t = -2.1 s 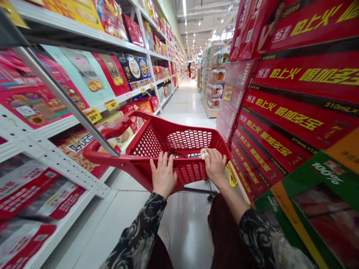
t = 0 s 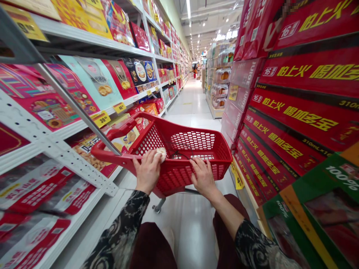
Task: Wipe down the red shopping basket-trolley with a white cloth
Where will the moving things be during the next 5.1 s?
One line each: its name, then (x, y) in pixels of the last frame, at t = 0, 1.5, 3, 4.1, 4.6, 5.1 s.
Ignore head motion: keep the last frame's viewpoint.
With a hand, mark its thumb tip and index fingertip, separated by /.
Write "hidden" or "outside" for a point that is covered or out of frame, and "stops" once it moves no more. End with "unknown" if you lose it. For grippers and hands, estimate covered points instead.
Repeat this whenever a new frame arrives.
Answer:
white cloth: (161, 154) (156, 154) (163, 155) (146, 179) (148, 179) (156, 172)
left hand: (159, 161)/(163, 154) (157, 162)/(159, 154) (160, 167)/(165, 157) (141, 189)/(148, 181) (145, 188)/(151, 180) (151, 177)/(152, 171)
right hand: (194, 173)/(190, 160) (194, 173)/(190, 160) (188, 170)/(186, 158) (189, 174)/(184, 168) (188, 175)/(183, 169) (184, 175)/(180, 165)

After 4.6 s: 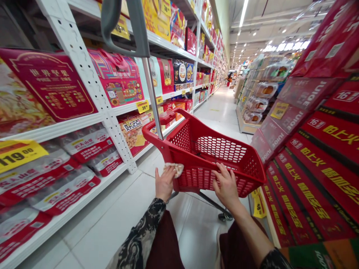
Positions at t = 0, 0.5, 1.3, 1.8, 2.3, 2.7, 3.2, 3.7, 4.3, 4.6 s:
white cloth: (175, 170) (188, 165) (184, 176) (173, 158) (191, 157) (196, 172) (209, 181) (220, 177) (241, 183) (253, 179)
left hand: (172, 176)/(178, 172) (183, 168)/(184, 163) (189, 183)/(190, 178) (172, 176)/(171, 168) (179, 180)/(180, 170) (188, 190)/(190, 179) (200, 196)/(204, 184) (213, 197)/(217, 180) (220, 202)/(226, 186) (219, 201)/(224, 184)
right hand: (216, 179)/(212, 172) (214, 178)/(211, 168) (187, 188)/(181, 175) (176, 168)/(173, 164) (193, 169)/(187, 163) (199, 184)/(194, 178) (211, 192)/(206, 185) (222, 190)/(216, 182) (242, 194)/(235, 184) (253, 193)/(247, 181)

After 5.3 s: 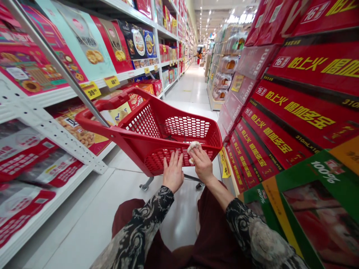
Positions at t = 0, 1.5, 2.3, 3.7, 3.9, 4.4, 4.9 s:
white cloth: (194, 148) (164, 145) (148, 144) (163, 134) (181, 138) (205, 133) (213, 131)
red shopping basket-trolley: (162, 139) (164, 137) (163, 136) (164, 134) (164, 134) (172, 134) (184, 131)
left hand: (181, 170)/(182, 154) (160, 162)/(159, 147) (144, 160)/(137, 146) (151, 144)/(152, 132) (155, 138)/(155, 137) (175, 138)/(178, 133) (190, 143)/(192, 129)
right hand: (195, 157)/(189, 151) (167, 158)/(160, 152) (151, 154)/(145, 150) (164, 143)/(160, 136) (181, 144)/(178, 138) (209, 139)/(203, 132) (215, 132)/(210, 129)

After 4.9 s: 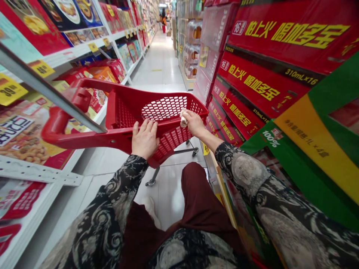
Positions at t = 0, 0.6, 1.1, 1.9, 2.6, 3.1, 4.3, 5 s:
white cloth: (183, 117) (164, 119) (173, 119) (99, 87) (83, 121) (103, 137) (133, 133) (137, 144)
red shopping basket-trolley: (151, 124) (151, 125) (148, 123) (151, 115) (147, 115) (142, 115) stops
left hand: (159, 137)/(159, 121) (153, 141)/(154, 128) (97, 133)/(92, 126) (110, 129)/(108, 115) (104, 135)/(76, 113) (93, 131)/(85, 113) (135, 161)/(121, 144) (131, 162)/(117, 146)
right hand: (185, 119)/(181, 116) (164, 126)/(158, 120) (176, 123)/(170, 117) (117, 95)/(88, 73) (103, 135)/(81, 134) (109, 136)/(85, 122) (132, 146)/(122, 140) (139, 156)/(130, 154)

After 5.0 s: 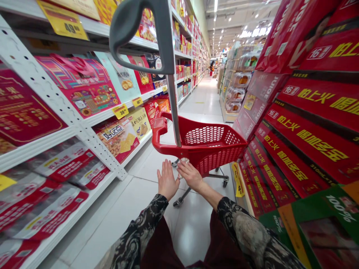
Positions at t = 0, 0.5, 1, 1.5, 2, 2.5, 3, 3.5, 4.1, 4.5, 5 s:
white cloth: (183, 164) (185, 153) (178, 156) (185, 159) (185, 161) (182, 157) (183, 152) (189, 152) (206, 149) (212, 149) (216, 145)
red shopping basket-trolley: (201, 146) (201, 146) (201, 146) (201, 146) (201, 146) (201, 146) (199, 145) (196, 144) (192, 141) stops
left hand: (176, 177)/(170, 161) (178, 175)/(171, 158) (177, 174)/(170, 157) (176, 176)/(170, 159) (177, 175)/(170, 159) (176, 174)/(170, 158) (168, 153)/(168, 143) (172, 151)/(169, 150) (195, 162)/(195, 152) (197, 159)/(191, 154) (200, 156)/(193, 145)
right hand: (182, 174)/(176, 170) (183, 163)/(177, 157) (177, 165)/(172, 159) (183, 170)/(178, 165) (183, 171)/(178, 167) (180, 167)/(174, 163) (184, 153)/(180, 144) (192, 152)/(187, 144) (206, 148)/(202, 142) (213, 149)/(208, 142) (218, 147)/(212, 143)

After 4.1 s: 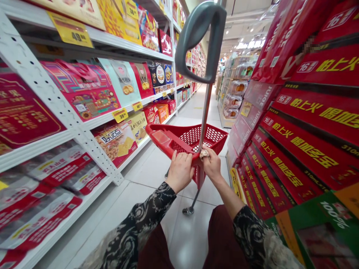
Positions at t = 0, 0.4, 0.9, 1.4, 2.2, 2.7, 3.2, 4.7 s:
white cloth: (204, 154) (210, 154) (214, 150) (213, 155) (204, 151) (211, 148) (201, 148) (193, 142)
left hand: (193, 167)/(194, 157) (195, 164)/(190, 158) (198, 161)/(192, 150) (191, 158)/(184, 146) (186, 163)/(183, 147) (187, 165)/(185, 148) (186, 161)/(183, 144) (196, 152)/(197, 146)
right hand: (205, 153)/(201, 147) (211, 154)/(207, 147) (216, 152)/(210, 148) (214, 156)/(208, 149) (204, 157)/(201, 149) (212, 153)/(209, 144) (203, 154)/(198, 146) (207, 156)/(200, 148)

